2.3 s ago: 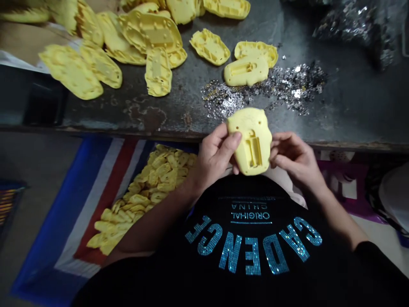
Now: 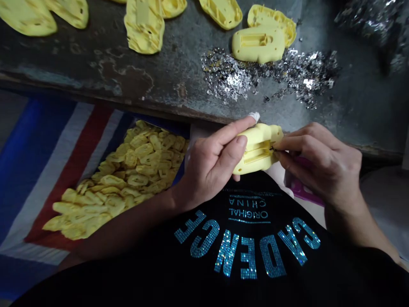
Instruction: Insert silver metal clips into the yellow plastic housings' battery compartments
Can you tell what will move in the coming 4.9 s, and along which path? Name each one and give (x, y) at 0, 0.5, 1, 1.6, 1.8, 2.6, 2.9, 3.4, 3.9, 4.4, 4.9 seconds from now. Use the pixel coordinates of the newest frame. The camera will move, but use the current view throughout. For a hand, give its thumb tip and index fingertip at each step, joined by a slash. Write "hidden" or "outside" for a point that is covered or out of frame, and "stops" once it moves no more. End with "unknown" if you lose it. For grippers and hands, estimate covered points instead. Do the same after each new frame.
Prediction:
yellow plastic housing: (256, 148) (256, 144) (257, 142) (258, 139) (257, 139) (282, 153) (293, 165) (247, 138) (198, 135) (206, 134) (209, 138)
small silver metal clip: (272, 147) (269, 142) (266, 139) (269, 137) (268, 138) hidden hidden hidden hidden hidden hidden
right hand: (276, 153)/(270, 154) (274, 152)/(263, 153) (279, 153)/(267, 144) (284, 152)/(272, 143) (277, 155)/(265, 147) (271, 153)/(293, 113) (291, 169)/(321, 125) (251, 141)/(255, 106) (251, 103)/(245, 102) (256, 131)/(248, 128) (251, 129)/(253, 133)

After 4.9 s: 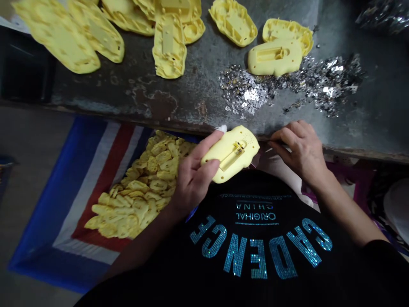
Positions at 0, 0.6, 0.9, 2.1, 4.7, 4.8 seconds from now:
yellow plastic housing: (230, 153) (259, 166) (269, 169) (265, 166) hidden hidden
yellow plastic housing: (169, 46) (169, 46) (169, 46) (169, 46) (244, 103) (268, 122)
left hand: (220, 161)/(223, 131) (254, 177)/(258, 142) (266, 187)/(274, 144) (259, 179)/(265, 141) (233, 96)/(231, 87) (259, 122)/(252, 105)
right hand: (269, 140)/(270, 144) (274, 159)/(281, 164) (275, 160)/(286, 167) (275, 165)/(277, 144) (317, 171)/(316, 159) (312, 153)/(333, 119)

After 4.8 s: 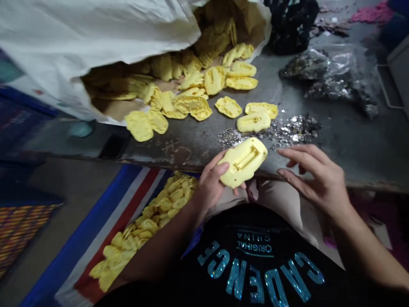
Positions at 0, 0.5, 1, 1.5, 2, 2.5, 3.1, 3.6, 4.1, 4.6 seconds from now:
yellow plastic housing: (243, 162) (247, 191) (239, 185) (244, 185) (242, 185) (244, 183) (247, 186) (246, 193) stops
small silver metal clip: hidden hidden hidden hidden hidden (278, 154) (267, 174) (269, 178) stops
left hand: (233, 163)/(237, 150) (247, 187)/(247, 177) (239, 182)/(240, 174) (244, 182)/(244, 174) (242, 182)/(242, 174) (243, 180)/(244, 171) (247, 184)/(249, 171) (246, 189)/(250, 174) stops
right hand: (270, 182)/(263, 160) (289, 159)/(287, 159) (275, 153)/(277, 156) (280, 161)/(280, 156) (287, 149)/(285, 151) (282, 154)/(281, 155) (272, 177)/(268, 178) (274, 185)/(269, 184) (271, 189)/(262, 186) (273, 186)/(263, 185)

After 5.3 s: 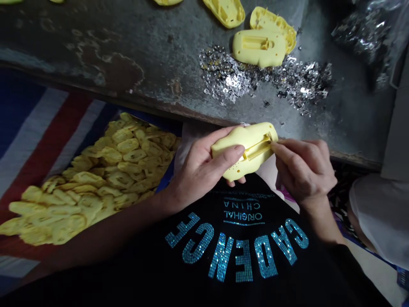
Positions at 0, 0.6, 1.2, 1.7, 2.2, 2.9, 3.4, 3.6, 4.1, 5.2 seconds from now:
yellow plastic housing: (245, 151) (267, 165) (284, 188) (253, 133) (250, 153) (250, 142) (255, 152) (256, 155) (254, 153) (281, 156)
left hand: (246, 146)/(248, 127) (271, 194)/(286, 149) (262, 237)/(303, 160) unknown
right hand: (277, 154)/(268, 145) (273, 154)/(283, 143) (295, 171)/(306, 154) (273, 158)/(280, 148) (268, 153)/(265, 148) (279, 127)/(278, 126) (277, 158)/(273, 157) (275, 157)/(271, 158) (272, 162)/(263, 155) (281, 154)/(298, 129)

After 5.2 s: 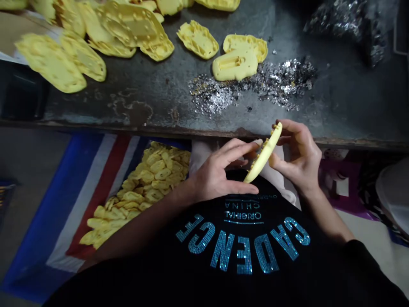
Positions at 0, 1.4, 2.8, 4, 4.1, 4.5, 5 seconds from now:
yellow plastic housing: (264, 153) (189, 147) (224, 155) (225, 155) (226, 156) (226, 156) (247, 163)
left hand: (258, 198)/(265, 138) (181, 153)/(185, 129) (229, 172)/(227, 135) (228, 167)/(225, 137) (228, 166)/(226, 137) (232, 172)/(228, 139) (254, 197)/(260, 152)
right hand: (267, 151)/(275, 125) (244, 137)/(237, 135) (237, 148)/(246, 154) (247, 157)/(238, 153) (247, 160)/(235, 155) (248, 151)/(246, 137) (248, 158)/(251, 133)

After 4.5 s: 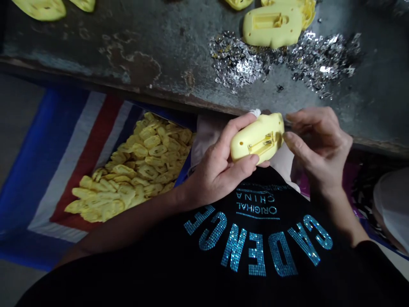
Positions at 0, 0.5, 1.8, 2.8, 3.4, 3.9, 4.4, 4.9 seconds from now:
yellow plastic housing: (257, 139) (278, 150) hidden hidden hidden hidden hidden hidden
yellow plastic housing: (272, 26) (272, 26) (264, 43) (259, 86) (254, 127) (268, 126) (271, 133) (269, 138)
small silver metal clip: hidden hidden hidden hidden (305, 108) (303, 114) (292, 127) (291, 133)
left hand: (265, 159)/(260, 119) (283, 189)/(301, 139) (173, 136)/(168, 122) unknown
right hand: (279, 137)/(281, 121) (276, 145)/(285, 117) (266, 65)/(265, 31) (324, 104)/(322, 97) (312, 112)/(307, 111) (304, 119)/(302, 119) (295, 132)/(292, 127) (293, 143)/(291, 136)

